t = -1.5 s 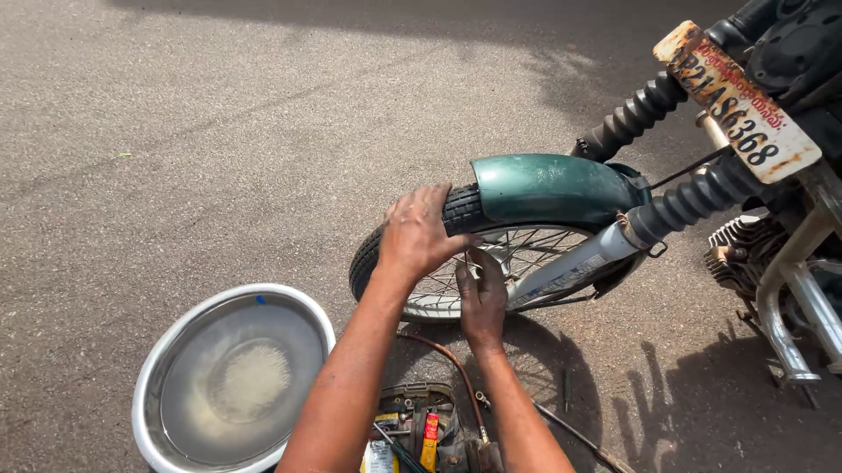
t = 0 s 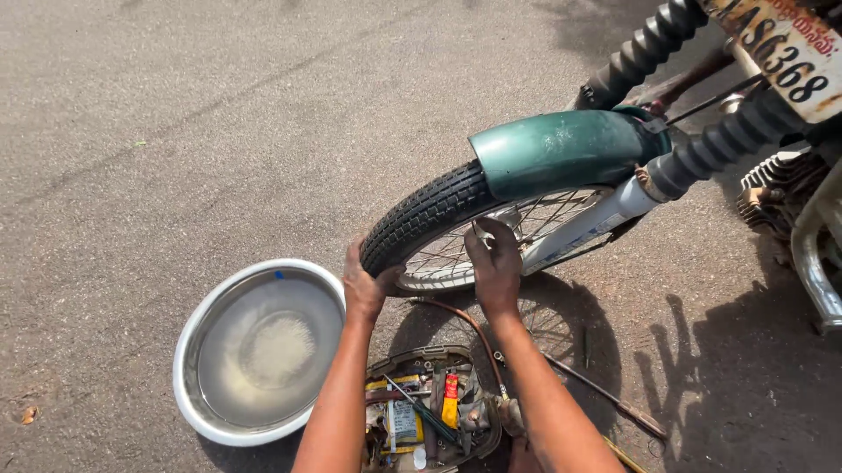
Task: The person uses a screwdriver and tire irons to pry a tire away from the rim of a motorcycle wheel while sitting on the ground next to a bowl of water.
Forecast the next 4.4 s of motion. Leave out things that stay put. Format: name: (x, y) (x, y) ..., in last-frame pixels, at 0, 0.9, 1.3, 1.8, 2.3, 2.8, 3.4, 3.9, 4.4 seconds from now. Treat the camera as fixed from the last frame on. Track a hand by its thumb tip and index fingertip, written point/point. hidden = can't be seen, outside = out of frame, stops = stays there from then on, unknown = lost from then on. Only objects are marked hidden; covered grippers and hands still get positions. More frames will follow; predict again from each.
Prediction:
motorcycle front wheel with black tire: (480, 230) (510, 236) (493, 241) (484, 229) (479, 224) (497, 225) (486, 194) (463, 225) (485, 225)
left hand: (408, 265)/(368, 232) (458, 230)/(421, 189) (466, 223)/(423, 202) (399, 272)/(369, 245) (485, 205)/(442, 154) (417, 241)/(388, 221) (409, 218)/(372, 209) (393, 226)/(364, 202) (394, 241)/(363, 210)
right hand: (468, 238)/(474, 229) (483, 206)/(493, 183) (489, 202)/(496, 188) (488, 226)/(495, 213) (465, 240)/(478, 218) (441, 219)/(446, 217) (504, 229)/(499, 225) (462, 327)/(473, 332) (433, 389)/(441, 382)

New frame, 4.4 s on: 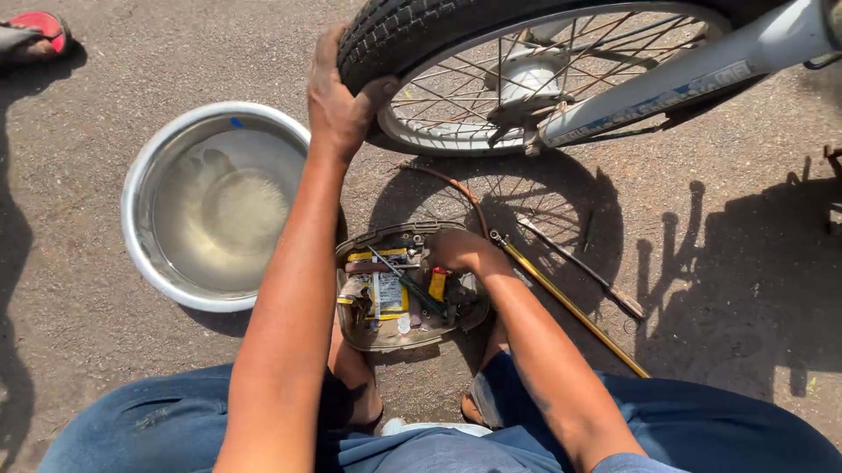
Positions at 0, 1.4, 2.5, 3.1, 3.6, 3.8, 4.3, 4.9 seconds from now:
motorcycle front wheel with black tire: (533, 72) (527, 87) (542, 80) (532, 80) (507, 79) stops
long steel tire iron with dark thick end: (579, 267) (553, 245) (643, 248) outside (829, 32) outside (738, 131) (764, 78)
left hand: (398, 82)/(351, 24) (505, 67)/outside (520, 60)/outside (527, 39)/outside (535, 41)/outside (535, 42)/outside (524, 44)/outside (532, 47)/outside
right hand: (421, 264)/(429, 256) (574, 265)/(574, 263) (692, 277)/(691, 252) outside outside outside (799, 248)/(805, 177) outside

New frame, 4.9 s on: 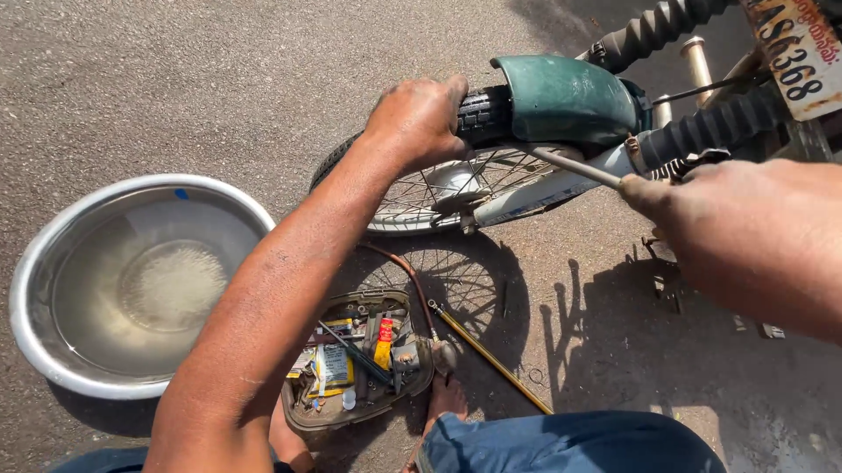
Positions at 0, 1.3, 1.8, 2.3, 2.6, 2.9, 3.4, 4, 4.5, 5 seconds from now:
motorcycle front wheel with black tire: (450, 173) (473, 178) (472, 173) (471, 161) stops
long steel tire iron with dark thick end: (595, 175) (491, 217) (464, 199) (478, 161) (462, 208) (451, 219) (474, 199) (480, 203) (475, 210) (482, 211)
short tire iron with reddish handle: hidden hidden hidden hidden hidden hidden hidden hidden (283, 311) (372, 216)
left hand: (461, 153)/(452, 114) (468, 156)/(448, 93) (439, 133)/(405, 75) (483, 177)/(444, 131) (476, 199)/(461, 162) (473, 202)/(461, 164) (487, 206)/(473, 172) (492, 217)/(474, 171) (490, 213)/(475, 174) (495, 212)/(482, 163)
right hand: (694, 243)/(643, 187) (484, 292)/(505, 261) (442, 236)/(454, 224) (425, 228)/(447, 214) (427, 254)/(442, 243) (401, 284)/(406, 288) (315, 359)/(312, 345) (346, 294)/(351, 280) (320, 305)/(319, 300) (438, 251)/(434, 248)

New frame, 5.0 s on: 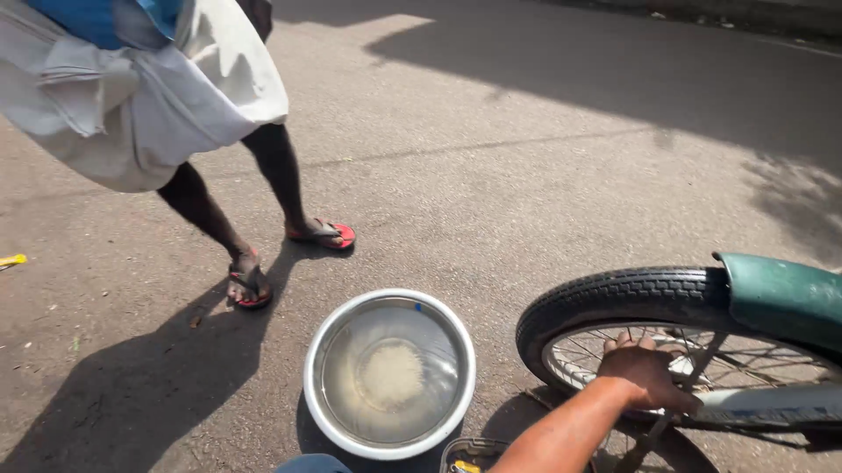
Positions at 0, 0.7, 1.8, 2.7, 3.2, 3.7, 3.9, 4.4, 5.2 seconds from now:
motorcycle front wheel with black tire: (671, 361) (613, 361) (635, 356) (638, 344) (632, 346) (629, 352) (629, 352) (626, 348) (632, 353)
long steel tire iron with dark thick end: (675, 405) (612, 373) (620, 420) (611, 442) (609, 424) (608, 431) (610, 429) (607, 432) (630, 430)
short tire iron with reddish handle: (547, 370) (749, 243) outside (728, 240) (704, 349) (691, 356) (700, 335) (685, 343) (670, 340)
left hand: (692, 411)/(681, 352) (627, 388)/(609, 373) (634, 403)/(628, 369) (607, 345)/(593, 335) (609, 352)/(609, 345) (618, 368)/(619, 353) (623, 370)/(623, 356) (622, 377)/(621, 353) (619, 366)/(623, 359)
right hand: (616, 437)/(612, 432) (694, 275)/(709, 261) outside (739, 257)/(758, 266) (736, 370)/(768, 369) (727, 370)/(755, 370) (735, 357)/(754, 346) (731, 334)/(709, 316) (699, 365)/(721, 368)

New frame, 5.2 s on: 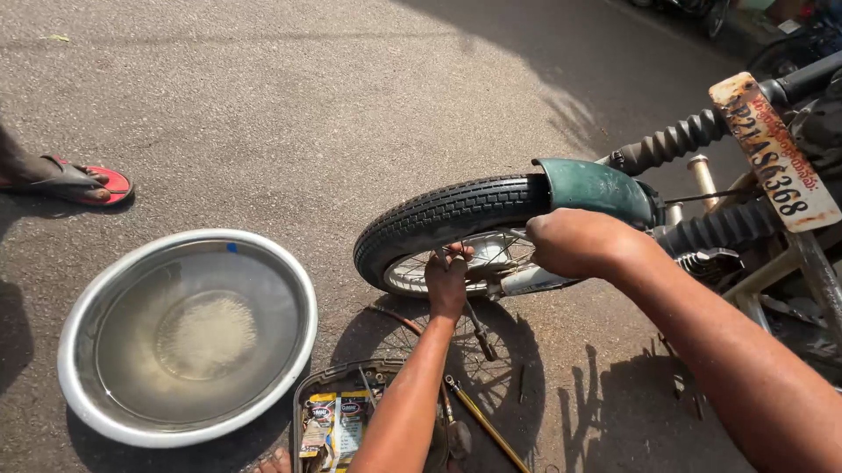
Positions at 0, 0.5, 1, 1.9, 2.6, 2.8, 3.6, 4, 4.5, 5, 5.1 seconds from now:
motorcycle front wheel with black tire: (474, 246) (471, 244) (472, 249) (476, 246) (472, 239) (465, 229) (468, 242) (469, 243) (484, 234) (483, 247) (482, 242)
long steel tire iron with dark thick end: (470, 313) hidden hidden (449, 299) (452, 306) (454, 297) (450, 295) hidden hidden hidden hidden
short tire iron with reddish handle: (518, 236) (480, 259) (462, 281) (611, 289) (591, 234) (579, 216) (551, 264) (509, 254) (474, 252) (483, 267) (507, 260)
left hand: (461, 258)/(464, 251) (450, 263)/(459, 265) (456, 262)/(464, 254) (453, 262)/(463, 250) (459, 263)/(472, 250) (457, 260)/(466, 243) (453, 267)/(460, 258) (446, 258)/(453, 246) (442, 255)/(451, 240) (445, 262)/(453, 250) (442, 264)/(449, 252)
right hand: (542, 257)/(557, 257) (468, 280)/(472, 260) (454, 299)/(473, 276) (624, 314)/(626, 306) (617, 256)/(609, 240) (617, 227)/(604, 223) (547, 291)/(559, 272) (502, 271)/(508, 262) (471, 255)/(475, 254) (465, 268)/(483, 264) (491, 279)/(497, 272)

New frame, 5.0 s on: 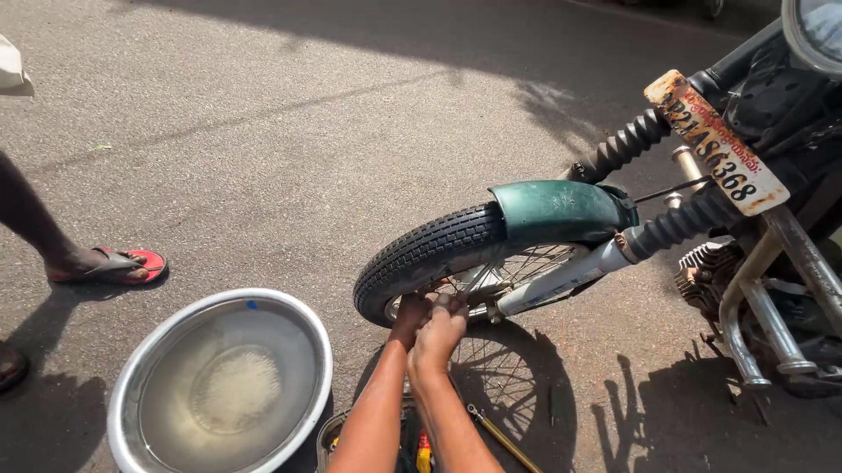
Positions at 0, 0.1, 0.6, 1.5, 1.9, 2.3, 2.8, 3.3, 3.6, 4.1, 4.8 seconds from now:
motorcycle front wheel with black tire: (471, 269) (469, 264) (463, 270) (445, 258) (486, 276) (515, 275) (521, 266) (491, 268) (497, 282) (475, 287) (476, 281)
short tire iron with reddish handle: (467, 289) (487, 277) (456, 296) (446, 313) (481, 256) (500, 255) (495, 252) (532, 316) (555, 354) (538, 281) (518, 285)
left hand: (437, 291)/(443, 277) (434, 294)/(440, 281) (433, 295)/(432, 285) (407, 284)/(407, 274) (423, 307)/(429, 315) (509, 350)/(510, 341) (485, 333)/(479, 334) (509, 261)/(471, 250) (492, 262)/(445, 223) (470, 282)/(447, 234) (480, 289)/(464, 244)
right hand: (449, 294)/(467, 286) (475, 299)/(481, 291) (439, 314)/(452, 309) (428, 328)/(431, 336) (507, 275)/(516, 251) (522, 271)/(534, 244) (513, 271)/(526, 245) (590, 408)/(579, 389) (581, 383)/(575, 358) (572, 297)/(563, 290) (528, 313)/(538, 294)

